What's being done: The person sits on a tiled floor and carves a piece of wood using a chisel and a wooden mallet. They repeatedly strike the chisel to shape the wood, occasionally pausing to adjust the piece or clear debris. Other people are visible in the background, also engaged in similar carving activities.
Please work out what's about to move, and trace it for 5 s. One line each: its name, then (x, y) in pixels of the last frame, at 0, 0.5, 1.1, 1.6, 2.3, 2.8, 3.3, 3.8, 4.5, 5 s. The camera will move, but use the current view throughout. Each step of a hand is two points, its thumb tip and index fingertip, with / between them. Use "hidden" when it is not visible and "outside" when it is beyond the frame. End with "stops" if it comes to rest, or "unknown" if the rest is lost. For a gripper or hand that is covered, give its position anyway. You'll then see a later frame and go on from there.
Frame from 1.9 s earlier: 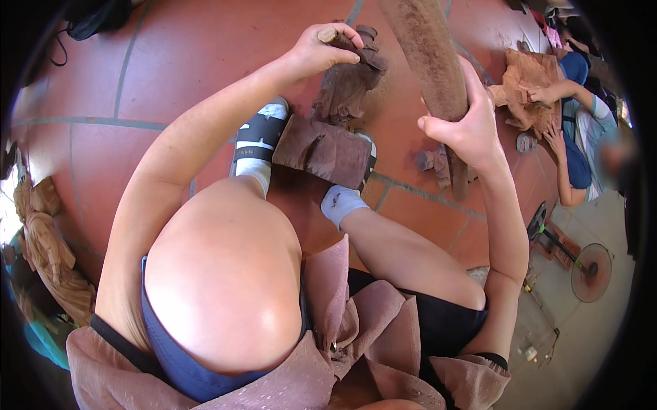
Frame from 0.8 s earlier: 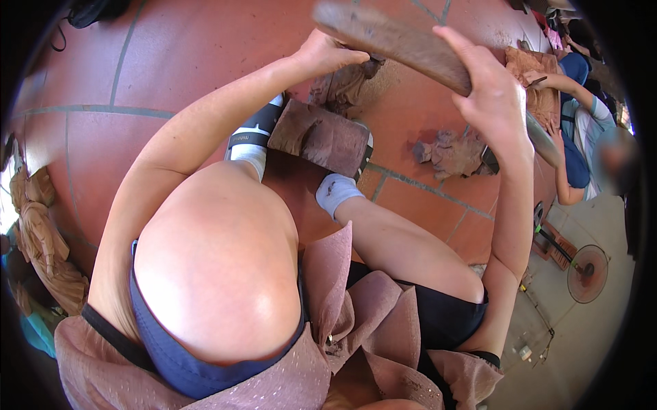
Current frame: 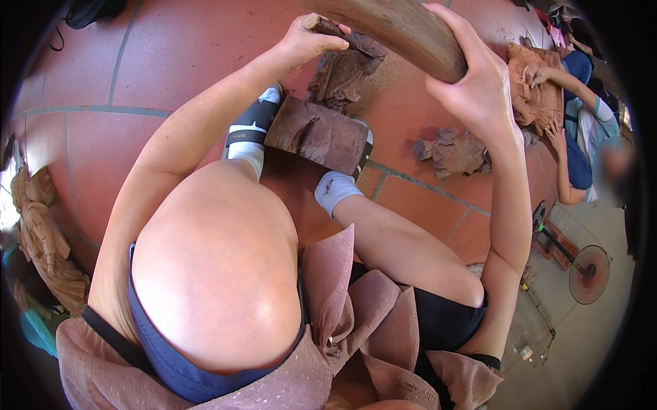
wooden-handled chisel: (334, 32) (318, 20) (299, 7) (306, 19) (320, 6) (339, 14) (413, 51) (410, 60) (409, 27) (308, 43)
long wooden mallet: (436, 51) (422, 44) (457, 130) (457, 140) (450, 131) (454, 131) (436, 134) (446, 125) (447, 127) (387, 130)
left hand: (347, 45)/(348, 33) (349, 38)/(345, 24) (306, 6)/(300, 2) (313, 18)/(313, 13) outside (348, 17)/(343, 10) (404, 61)/(423, 49) (397, 65)/(419, 60) (402, 39)/(402, 22) (298, 25)/(293, 27)
right hand: (438, 71)/(431, 7) (439, 63)/(415, 5) (422, 155)/(437, 132) (421, 145)/(441, 124) (414, 134)/(428, 120) (424, 131)/(436, 120) (414, 139)/(430, 128) (428, 136)/(463, 120) (422, 141)/(451, 120) (367, 149)/(382, 126)

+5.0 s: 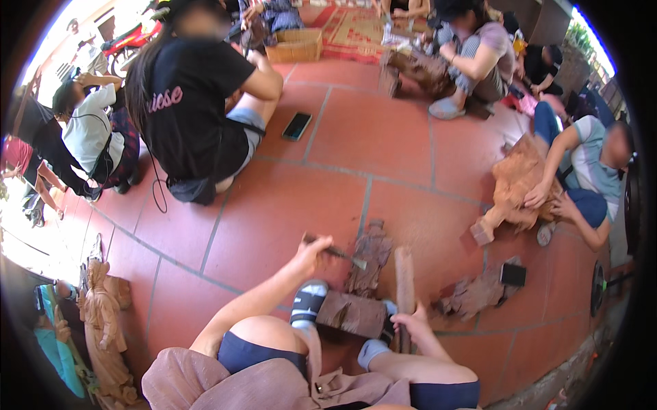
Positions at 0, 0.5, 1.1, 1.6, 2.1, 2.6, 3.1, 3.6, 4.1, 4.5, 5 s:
wooden-handled chisel: (335, 251) (339, 283) (328, 294) (318, 250) (332, 248) (336, 247) (338, 245) (358, 237) (379, 228) (398, 246) (415, 252)
long wooden mallet: (406, 299) (396, 294) (389, 302) (427, 288) (395, 256) (402, 254) (399, 252) (396, 250) (441, 273) (442, 285) (452, 287)
left hand: (326, 240)/(324, 241) (338, 274)/(340, 276) (338, 284)/(339, 284) (316, 245)/(318, 244) (332, 245)/(333, 239) (334, 246)/(332, 240) (352, 249)/(348, 239) (362, 245)/(362, 235) (384, 240)/(380, 230) (395, 254)/(399, 245) (404, 258)/(416, 249)
right hand: (391, 317)/(403, 298) (387, 315)/(390, 295) (389, 327)/(390, 307) (415, 304)/(420, 290) (366, 250)/(359, 209) (355, 240)/(333, 196) (358, 241)/(332, 205) (410, 255)/(379, 223) (424, 294)/(438, 270) (424, 306)/(438, 283) (427, 299)/(447, 281)

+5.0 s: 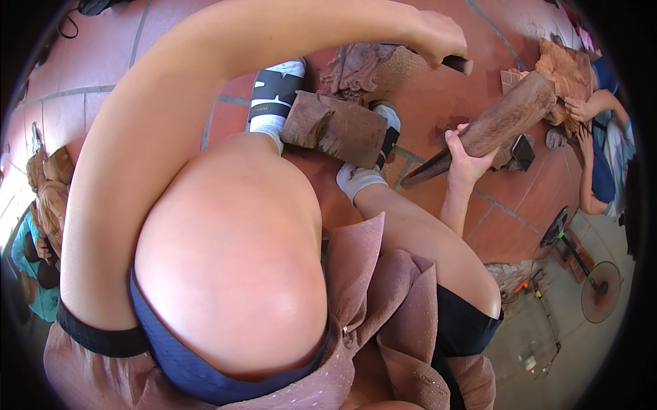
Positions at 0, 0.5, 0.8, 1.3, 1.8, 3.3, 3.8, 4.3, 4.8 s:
wooden-handled chisel: (450, 61) (442, 54) (439, 52) (426, 39) (332, 6) (350, 12) (345, 6) (344, 13) hidden
long wooden mallet: (485, 133) (484, 140) (481, 136) (467, 120) (493, 98) (436, 1) (447, 24) (448, 29) (461, 25)
left hand: (432, 62)/(451, 59) (428, 61)/(444, 55) (425, 58)/(444, 51) (416, 46)/(426, 35) (335, 11)/outside (363, 24)/(365, 14) (363, 5)/outside (358, 24)/(359, 16) (364, 29)/(368, 1)
right hand: (449, 130)/(480, 122) (443, 137)/(479, 128) (444, 137)/(479, 124) (445, 130)/(478, 109) (467, 123)/(495, 86) (446, 21)/outside (451, 49)/outside (453, 49)/outside (458, 48)/outside

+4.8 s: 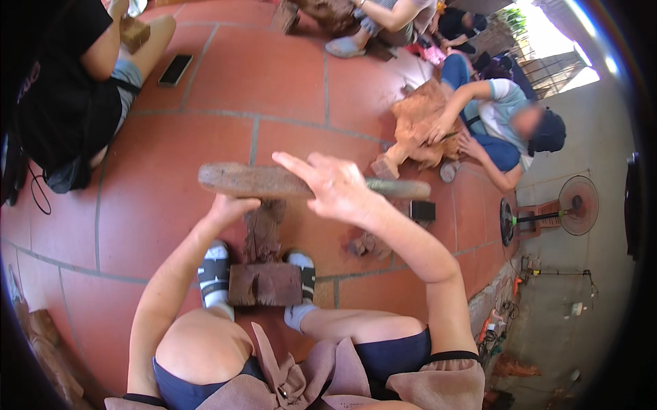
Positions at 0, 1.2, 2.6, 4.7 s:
wooden-handled chisel: hidden (269, 169) (301, 203) (311, 196)
long wooden mallet: (308, 184) (360, 233) (368, 228) (371, 219)
left hand: (259, 206)/(255, 180) (276, 167)/(276, 154) (293, 213)/(303, 205) (307, 200)/(317, 195)
right hand: (315, 199)/(281, 158) (348, 255)/(358, 214) (350, 248)/(376, 214) (353, 238)/(377, 208)

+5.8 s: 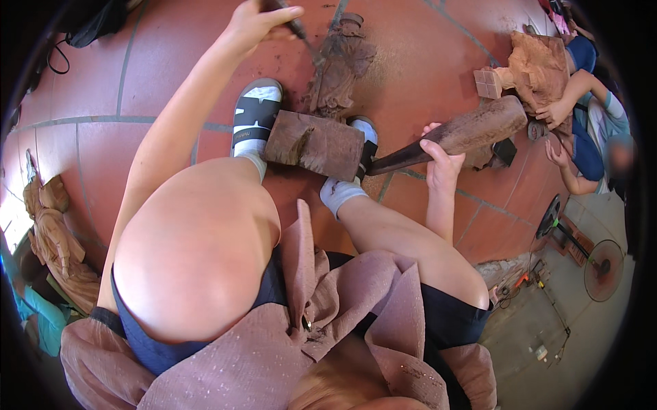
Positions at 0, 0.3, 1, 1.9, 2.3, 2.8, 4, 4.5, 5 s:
wooden-handled chisel: (296, 27) (263, 50) (383, 40) (351, 142) (353, 144) (310, 22) (320, 18) stops
long wooden mallet: (454, 138) (459, 138) (459, 151) (416, 149) (401, 183) (413, 142) outside outside outside
left hand: (306, 10)/(298, 2) (264, 31)/(257, 38) (374, 53)/(389, 46) (351, 152)/(352, 148) (353, 149)/(358, 144) (303, 0)/outside (336, 33)/(317, 13) (338, 34)/(322, 12) (335, 36)/(318, 15)
right hand: (423, 140)/(439, 124) (435, 138)/(450, 122) (439, 152)/(452, 134) (397, 176)/(420, 150) (393, 183)/(408, 161) (395, 184)/(402, 154) (435, 14)/outside (411, 10)/outside (421, 13)/outside

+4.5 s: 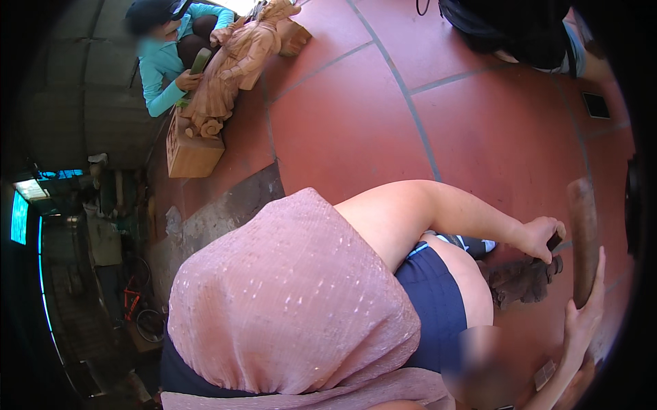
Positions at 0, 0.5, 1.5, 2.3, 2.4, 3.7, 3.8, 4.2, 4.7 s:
wooden-handled chisel: (553, 241) (553, 239) (552, 243) (540, 213) (542, 215) (544, 233) (546, 234) (549, 237) (558, 248)
long wooden mallet: (585, 266) (580, 282) (572, 290) (537, 338) (540, 349) (570, 325) (584, 312) (585, 310) (563, 335)
left hand: (546, 262)/(556, 238) (544, 261)/(552, 236) (546, 264)/(549, 244) (544, 231)/(543, 218) (546, 225)/(544, 213) (545, 247)/(546, 231) (545, 248)/(548, 231) (546, 253)/(549, 230) (562, 248)/(569, 237)
right hand: (579, 308)/(601, 250) (579, 315)/(597, 252) (567, 324)/(592, 270) (510, 354)/(543, 333) (513, 357)/(541, 339) (553, 322)/(585, 296) (568, 313)/(597, 277) (582, 315)/(608, 269) (548, 341)/(582, 318)

